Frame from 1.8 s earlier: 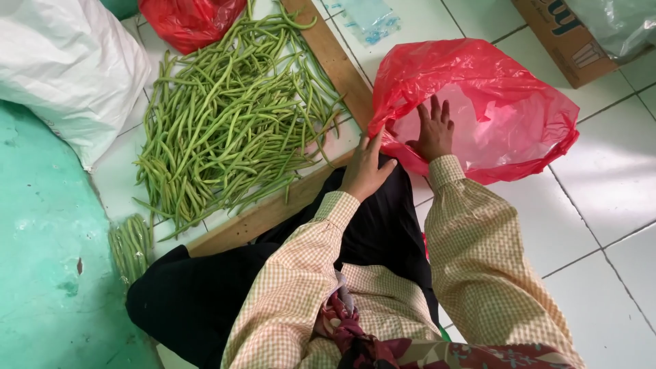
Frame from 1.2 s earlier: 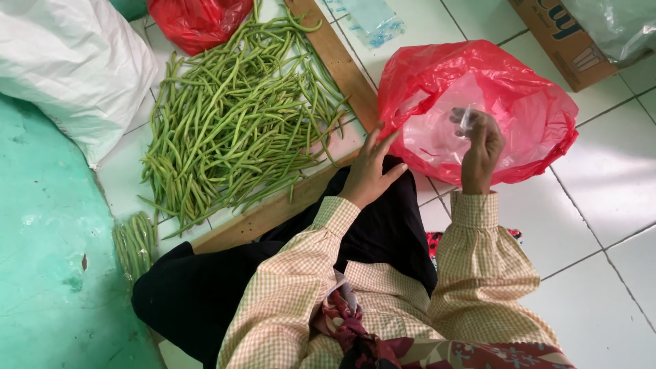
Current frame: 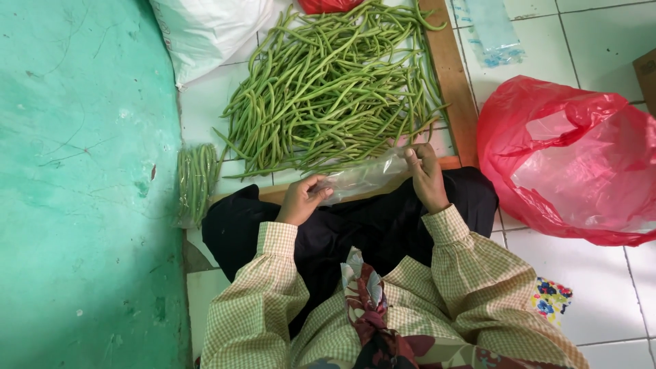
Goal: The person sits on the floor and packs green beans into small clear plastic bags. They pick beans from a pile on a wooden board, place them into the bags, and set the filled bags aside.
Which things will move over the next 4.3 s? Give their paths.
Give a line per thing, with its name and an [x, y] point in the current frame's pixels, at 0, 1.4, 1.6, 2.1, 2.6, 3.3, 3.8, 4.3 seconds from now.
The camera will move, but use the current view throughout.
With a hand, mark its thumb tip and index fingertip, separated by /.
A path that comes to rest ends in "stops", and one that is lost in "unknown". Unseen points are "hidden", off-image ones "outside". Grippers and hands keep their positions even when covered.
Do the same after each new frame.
small clear plastic bag: [364, 175] [352, 169] [348, 184] [333, 189] [331, 177] [329, 161] [320, 159] [311, 159]
left hand: [330, 191]/[327, 181] [302, 167]/[289, 154] [326, 177]/[320, 156] [354, 198]/[325, 159] [342, 188]/[341, 178] [332, 172]/[325, 172] [315, 163]/[319, 163] [302, 165]/[307, 162]
right hand: [409, 148]/[402, 154] [399, 158]/[393, 150] [374, 176]/[365, 171] [336, 189]/[337, 187] [341, 183]/[344, 187] [335, 171]/[338, 169] [341, 123]/[334, 118] [347, 131]/[345, 127]

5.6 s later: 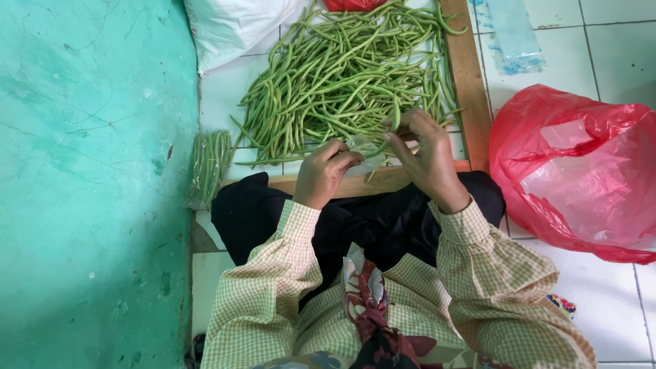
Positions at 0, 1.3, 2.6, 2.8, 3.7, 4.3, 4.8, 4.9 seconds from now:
small clear plastic bag: [363, 151] [360, 155] [370, 164] [369, 163] [378, 166] [349, 141] [305, 119] [301, 117]
green bean: [395, 121] hidden hidden hidden [360, 191] [336, 151] [296, 127] [293, 124]
green bean: hidden [417, 124] [378, 156] [376, 156] hidden hidden hidden hidden
left hand: [358, 154]/[359, 159] [355, 154]/[361, 156] [367, 161]/[371, 164] [364, 159]/[369, 162] [343, 161]/[357, 145] [334, 158]/[337, 154] [307, 144]/[305, 140] [305, 142]/[303, 139]
right hand: [385, 133]/[388, 124] [425, 144]/[423, 136] [383, 149]/[384, 146] [382, 149]/[382, 146] [390, 151]/[383, 161] [364, 152]/[373, 115] [400, 99]/[401, 86] [404, 102]/[409, 89]

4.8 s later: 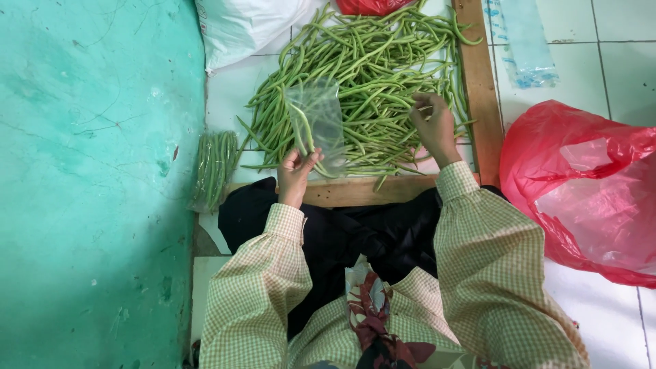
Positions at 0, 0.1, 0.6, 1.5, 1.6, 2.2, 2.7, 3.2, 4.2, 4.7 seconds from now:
small clear plastic bag: [316, 125] [312, 123] [315, 124] [333, 130] [336, 134] [342, 140] [331, 144] [332, 151] [333, 143] [341, 143]
green bean: hidden hidden [401, 97] [448, 70] [439, 71] [354, 121] [329, 147] [333, 160] [330, 152] [334, 145]
left hand: [317, 152]/[314, 147] [315, 149]/[312, 145] [316, 149]/[312, 143] [322, 157]/[315, 141] [324, 157]/[319, 143] [330, 158]/[325, 149] [333, 163]/[332, 156] [341, 174]/[336, 155] [344, 173]/[342, 163] [342, 169]/[340, 161]
right hand: [414, 109]/[415, 96] [417, 111]/[422, 98] [410, 102]/[411, 96] [534, 45]/[531, 44] [527, 46]/[523, 44] [371, 110]/[374, 99] [325, 133]/[329, 129] [327, 138]/[336, 136] [343, 135]/[352, 133] [358, 148]/[366, 134]

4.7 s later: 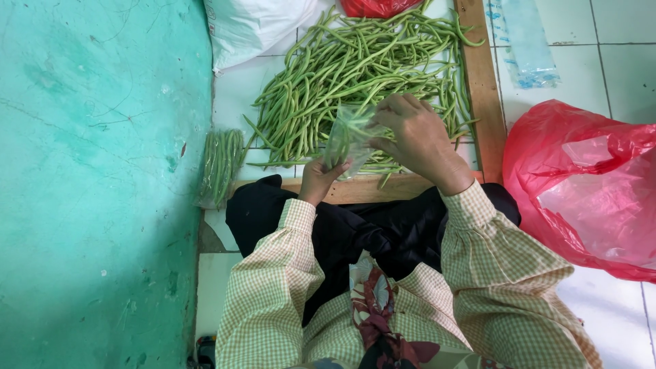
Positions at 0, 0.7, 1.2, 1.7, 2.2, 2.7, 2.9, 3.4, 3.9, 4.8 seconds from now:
small clear plastic bag: [350, 138] [330, 129] [317, 124] [316, 125] [319, 126] [326, 129] [328, 129] [339, 132] [362, 146] [351, 153]
green bean: [343, 140] [322, 133] [310, 129] hidden hidden hidden hidden hidden hidden hidden
green bean: hidden hidden [364, 138] [398, 100] [413, 137] [415, 109] [420, 86] [395, 100] [376, 143] [348, 153]
left hand: [350, 165]/[348, 157] [334, 155]/[332, 152] [331, 151]/[327, 145] [329, 152]/[327, 146] [330, 153]/[328, 147] [334, 154]/[331, 148] [333, 154]/[330, 149] [332, 157]/[330, 153] [342, 168]/[337, 162] [354, 171]/[350, 162]
right hand: [367, 142]/[376, 128] [390, 116]/[385, 110] [375, 145]/[375, 140] [406, 143]/[402, 135] [391, 168]/[393, 166] [410, 141]/[405, 135] [416, 129]/[416, 116] [444, 102]/[442, 95] [411, 132]/[403, 134] [349, 136]/[348, 130]

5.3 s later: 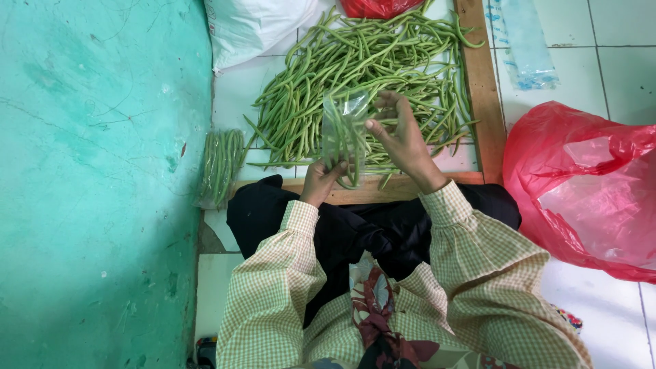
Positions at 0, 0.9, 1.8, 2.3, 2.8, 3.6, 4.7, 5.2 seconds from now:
small clear plastic bag: [344, 135] [350, 133] [322, 126] [338, 128] [352, 140] stops
green bean: [342, 138] [341, 138] [318, 130] hidden hidden hidden hidden hidden
green bean: hidden hidden [381, 122] [443, 84] [418, 114] [370, 127] [357, 138] [349, 147]
left hand: [351, 159]/[352, 163] [357, 165]/[349, 160] [334, 153]/[331, 147] [339, 156]/[335, 151] [342, 162]/[339, 158] [344, 165]/[341, 157] [347, 161]/[348, 151] [344, 159]/[345, 150]
right hand: [365, 121]/[381, 94] [367, 140]/[369, 135] [395, 127]/[393, 120] [486, 81]/[486, 82] [452, 99]/[457, 94] [379, 115]/[385, 115] [365, 125]/[374, 119] [351, 142]/[362, 137]

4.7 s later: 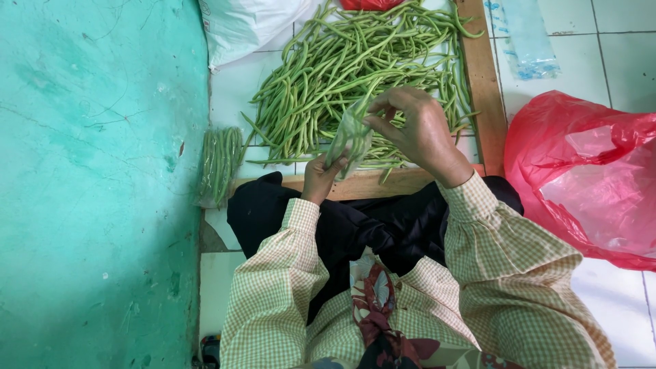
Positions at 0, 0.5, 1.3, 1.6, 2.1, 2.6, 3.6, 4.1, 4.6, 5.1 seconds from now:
small clear plastic bag: [351, 138] [348, 140] [348, 138] [347, 140] [348, 133] [327, 121] [352, 134] [355, 140] [356, 147] [356, 148]
green bean: [356, 133] [348, 142] [348, 142] [347, 144] [345, 138] [326, 126] hidden hidden hidden hidden
green bean: hidden hidden hidden hidden hidden [404, 155] [480, 65] [387, 111] [370, 129] [362, 143]
left hand: [347, 157]/[347, 147] [343, 155]/[344, 146] [341, 152]/[344, 145] [344, 156]/[344, 148] [358, 165]/[358, 158] [341, 152]/[340, 147] [351, 163]/[348, 158] [352, 161]/[347, 162] [350, 164]/[349, 157] [344, 160]/[345, 156]
right hand: [364, 120]/[373, 113] [350, 137]/[361, 132] [371, 132]/[382, 127] [363, 132]/[370, 130] [368, 117]/[372, 111] [376, 172]/[376, 161] [450, 83]/[448, 75] [380, 120]/[382, 108] [372, 134]/[379, 126] [372, 126]/[378, 125]

